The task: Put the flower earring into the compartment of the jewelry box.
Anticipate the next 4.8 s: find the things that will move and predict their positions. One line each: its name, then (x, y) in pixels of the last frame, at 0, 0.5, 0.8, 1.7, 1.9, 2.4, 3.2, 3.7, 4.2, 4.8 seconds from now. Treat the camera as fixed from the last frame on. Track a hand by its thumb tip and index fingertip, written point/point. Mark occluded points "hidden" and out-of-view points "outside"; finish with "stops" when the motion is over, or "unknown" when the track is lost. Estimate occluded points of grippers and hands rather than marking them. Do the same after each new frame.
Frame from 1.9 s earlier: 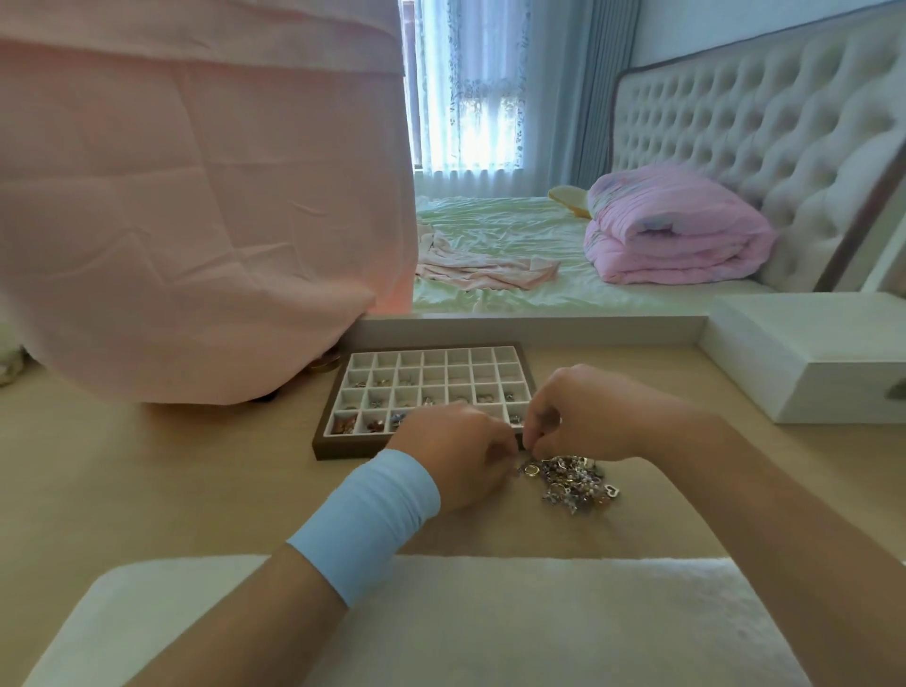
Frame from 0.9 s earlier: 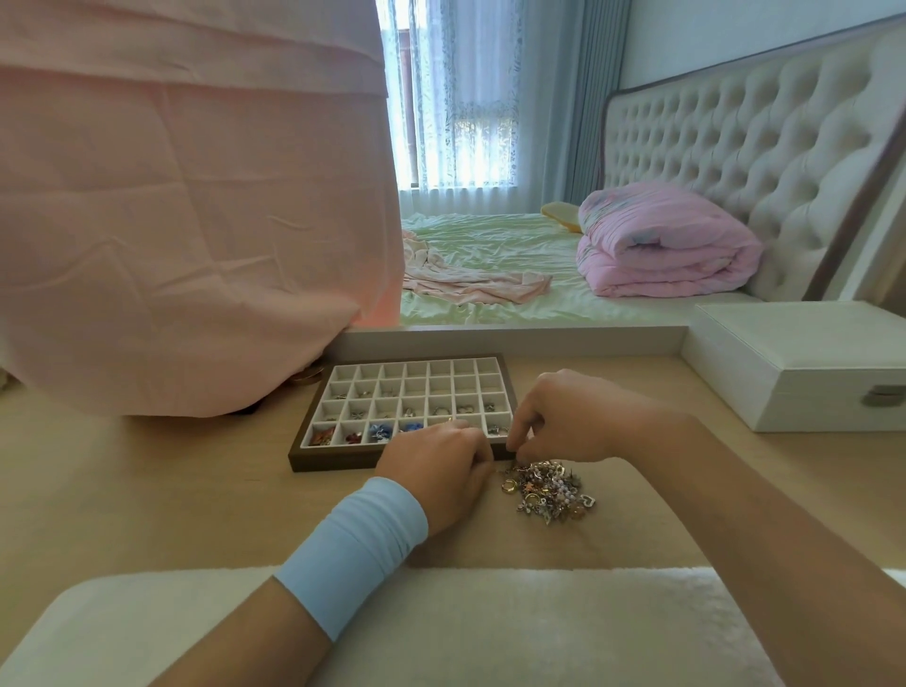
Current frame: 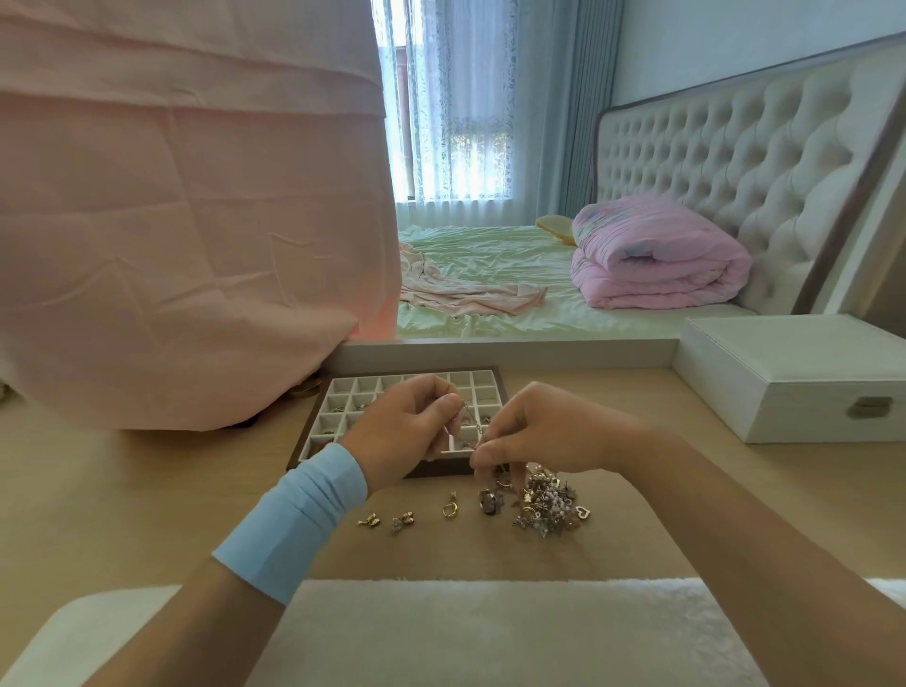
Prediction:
chain necklace with dark ring pendant: (488, 499) (447, 507) (422, 513) (411, 528) (403, 501) (426, 426) (457, 410) (386, 332) (397, 376) (402, 381)
left hand: (455, 397)/(462, 415) (454, 398)/(458, 410) (451, 425)/(451, 406) (414, 375)/(433, 405) (400, 314)/(405, 326) (304, 244)/(310, 276) (370, 388)/(369, 382) (323, 307)/(331, 331) (369, 282)/(383, 292) (397, 313)/(399, 317)
right hand: (473, 456)/(485, 471) (474, 403)/(482, 440) (477, 386)/(478, 415) (475, 334)/(458, 386) (450, 372)/(427, 423) (427, 511)/(423, 528) (462, 397)/(452, 420) (425, 344)/(418, 360) (398, 367)/(396, 370) (389, 354)/(388, 359)

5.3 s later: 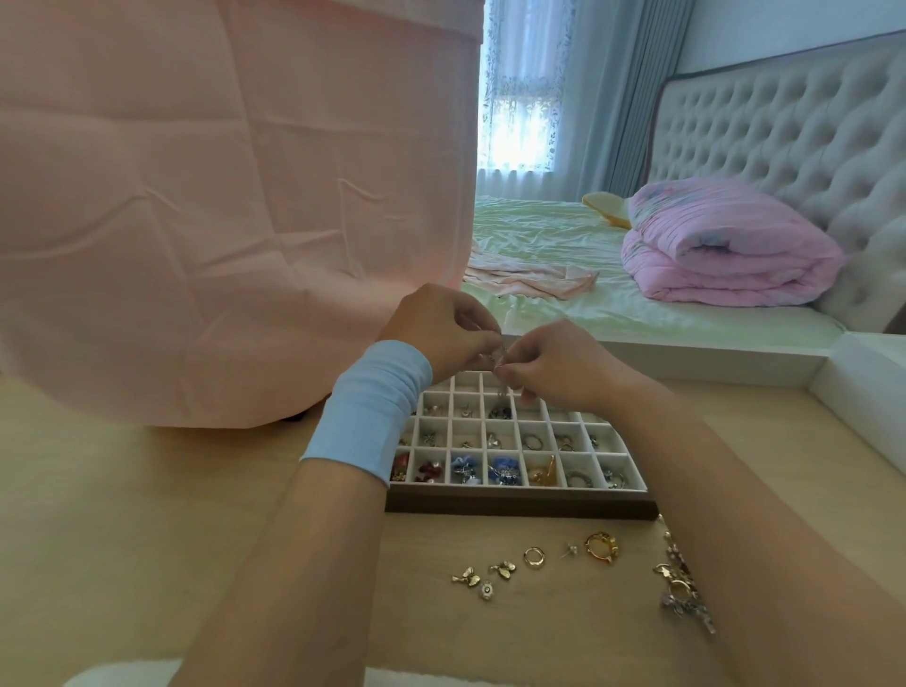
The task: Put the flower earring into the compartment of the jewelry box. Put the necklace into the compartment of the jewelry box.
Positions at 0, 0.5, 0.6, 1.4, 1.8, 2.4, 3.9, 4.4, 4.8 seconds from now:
chain necklace with dark ring pendant: (500, 401) (497, 404) (497, 404) (500, 407) (579, 432) stops
brown jewelry box with white compartments: (503, 441) (503, 441) (503, 441) (503, 441) (513, 442) (592, 447) (584, 462) stops
gold flower drop earring: hidden hidden hidden hidden hidden (735, 548) (678, 472) (656, 365) (609, 422)
left hand: (496, 343)/(499, 341) (492, 360)/(494, 361) (492, 367)/(494, 368) (512, 421)/(496, 387) (535, 504)/(507, 397) (623, 504)/(590, 415) (694, 493)/(683, 448) (656, 364)/(646, 355) (583, 405)/(593, 401)
right hand: (497, 368)/(497, 382) (495, 386)/(495, 394) (504, 389)/(498, 391) (512, 403)/(500, 396) (560, 493)/(538, 418) (680, 459)/(655, 425) (684, 465)/(668, 474) (650, 359)/(646, 375) (609, 401)/(604, 404)

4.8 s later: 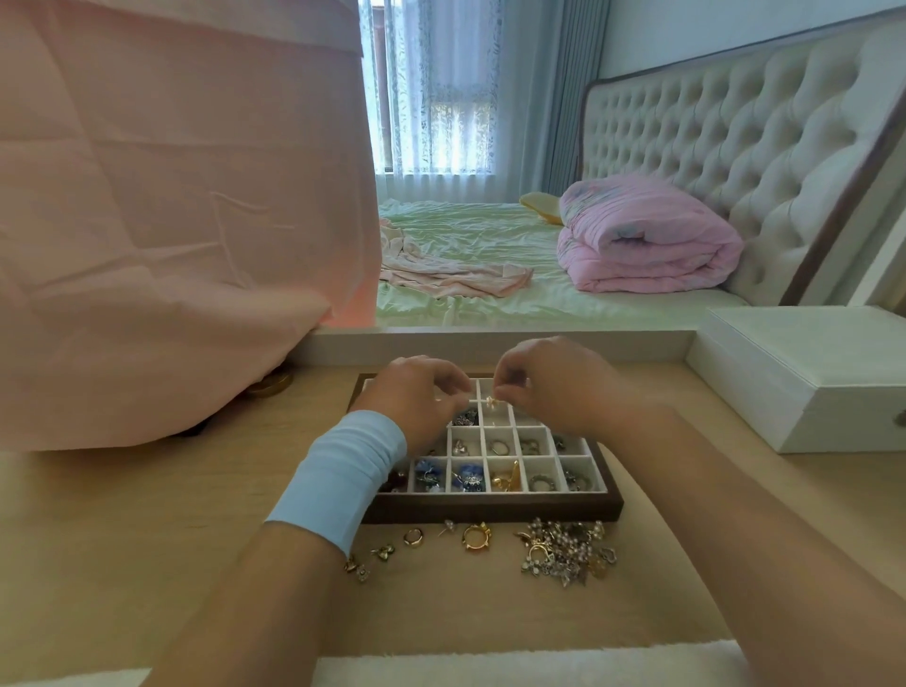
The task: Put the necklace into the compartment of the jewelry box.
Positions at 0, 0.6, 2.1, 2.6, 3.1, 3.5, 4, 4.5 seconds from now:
gold flower drop earring: hidden hidden (576, 489) (499, 379) (484, 369) (492, 409) (489, 411) (495, 415)
left hand: (467, 392)/(476, 387) (470, 401)/(480, 400) (576, 452)/(572, 456) (499, 366)/(500, 370) (487, 364)/(484, 360) (472, 403)/(487, 397) (477, 416)/(486, 393) (491, 419)/(494, 399)
right hand: (492, 385)/(490, 389) (478, 399)/(484, 396) (580, 488)/(579, 480) (493, 381)/(492, 374) (479, 366)/(483, 366) (496, 392)/(493, 399) (495, 405)/(487, 413) (504, 394)/(494, 398)

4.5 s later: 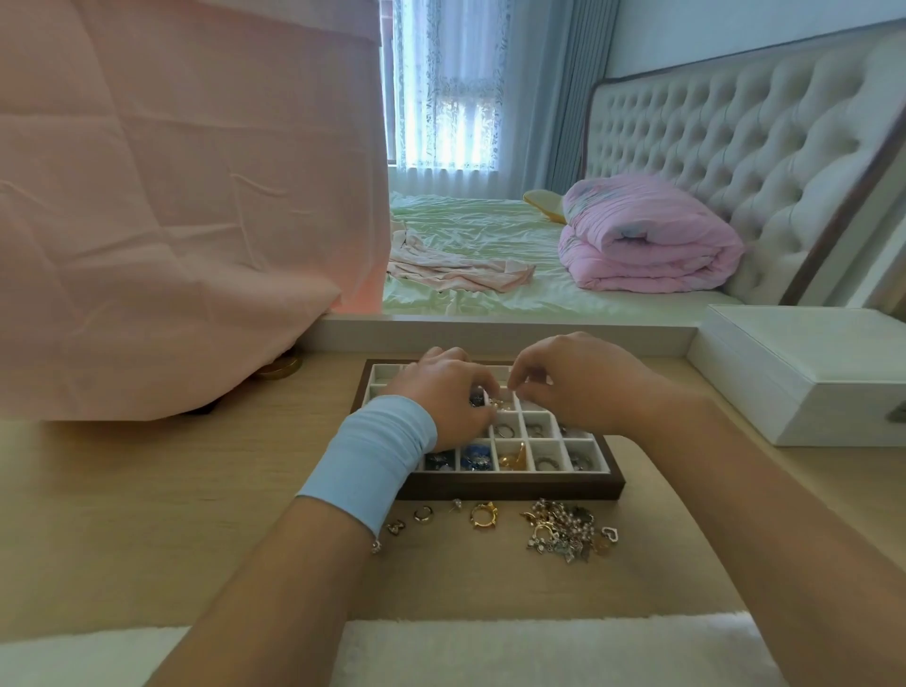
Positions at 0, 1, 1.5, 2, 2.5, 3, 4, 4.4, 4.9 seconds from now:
small round gold earring: (600, 545) (591, 522) (574, 473) (549, 439) (545, 365) (523, 397) hidden hidden hidden
ornate gold ring: (483, 516) (483, 516) (483, 516) (483, 516) (483, 516) (483, 516) (483, 516) (478, 534) (487, 537)
left hand: (501, 406)/(504, 388) (580, 526)/(582, 503) (572, 497)/(566, 465) (542, 453)/(547, 434) (541, 362)/(539, 356) (490, 387)/(503, 381) (478, 416)/(481, 418) (441, 477)/(453, 482) (462, 506)/(464, 496)
right hand: (515, 382)/(504, 386) (594, 519)/(597, 524) (580, 467)/(590, 501) (574, 445)/(546, 444) (548, 355)/(551, 370) (520, 390)/(520, 395) (493, 486)/(486, 485) (483, 526)/(481, 533) (495, 528)/(494, 535)

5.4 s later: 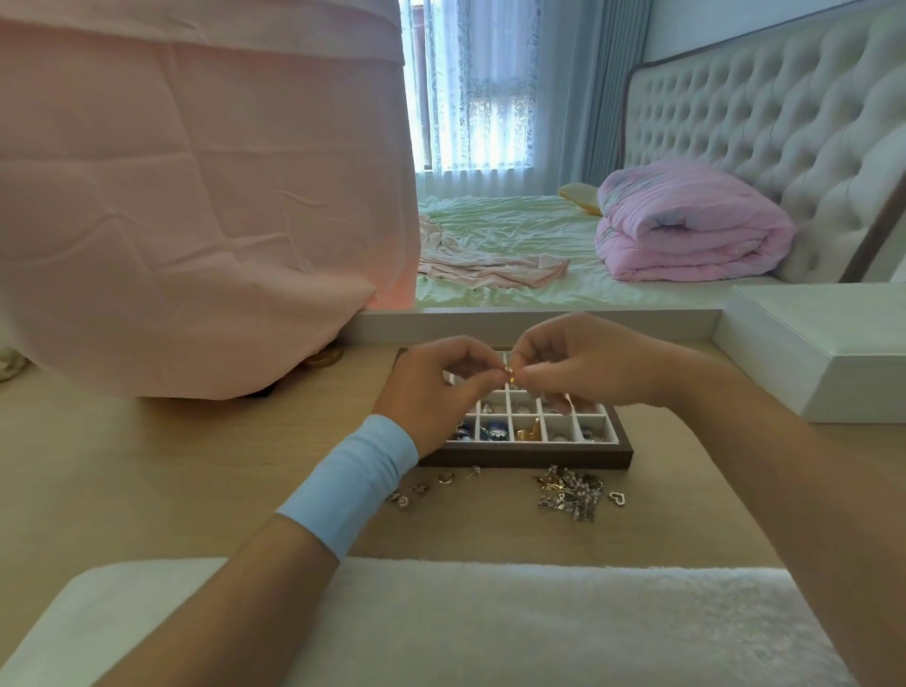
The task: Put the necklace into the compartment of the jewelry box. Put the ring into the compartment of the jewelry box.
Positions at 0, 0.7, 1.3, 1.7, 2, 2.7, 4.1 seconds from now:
ornate gold ring: (510, 374) (579, 376) stops
heart-shaped earring: (617, 499) (617, 499) (617, 499) (617, 499) (617, 499) (617, 500) (456, 336)
left hand: (504, 375)/(504, 372) (563, 371)/(575, 365) (563, 375)/(581, 370) (563, 375)/(578, 371) (584, 430)/(588, 433) (594, 496)/(592, 480) (463, 339)/(459, 341)
right hand: (514, 381)/(515, 390) (582, 368)/(577, 374) (569, 372)/(571, 372) (576, 368)/(577, 372) (599, 437)/(605, 440) (626, 500)/(626, 500) (454, 337)/(456, 342)

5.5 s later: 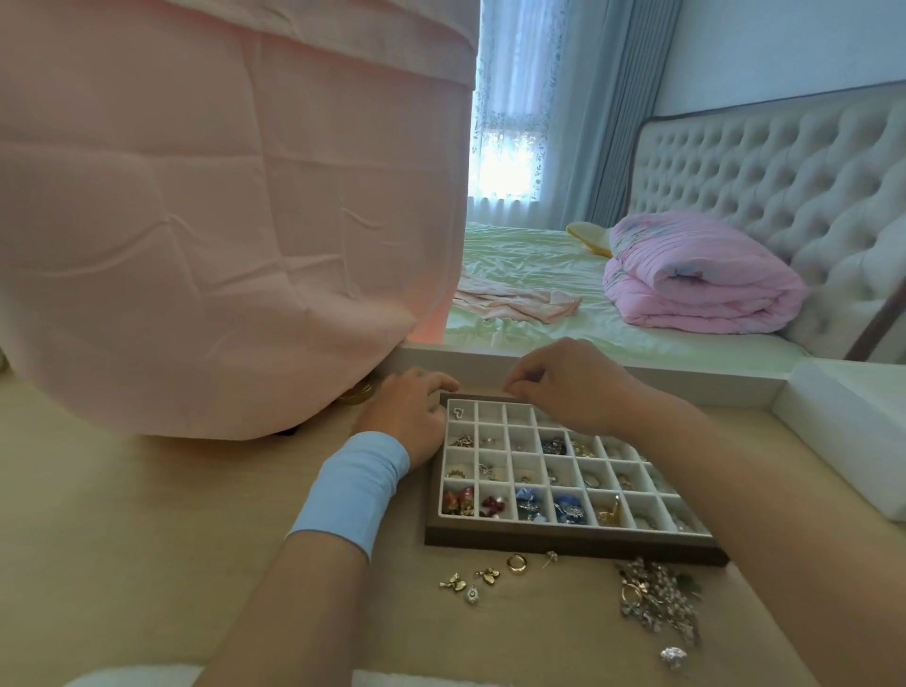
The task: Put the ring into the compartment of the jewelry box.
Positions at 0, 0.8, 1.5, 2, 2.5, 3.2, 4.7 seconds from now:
small round metal earring: (688, 585) (688, 585) (688, 585) (667, 579) (672, 574) (665, 380) (613, 448)
left hand: (439, 401)/(462, 388) (558, 413)/(565, 414) (699, 587)/(688, 573) (692, 589)/(692, 577) (698, 557)/(684, 556) (681, 387)/(677, 386) (593, 430)/(605, 440)
right hand: (508, 383)/(501, 389) (571, 426)/(560, 434) (702, 584)/(686, 578) (677, 579)/(658, 566) (683, 588)/(688, 593) (685, 382)/(672, 385) (614, 447)/(614, 450)

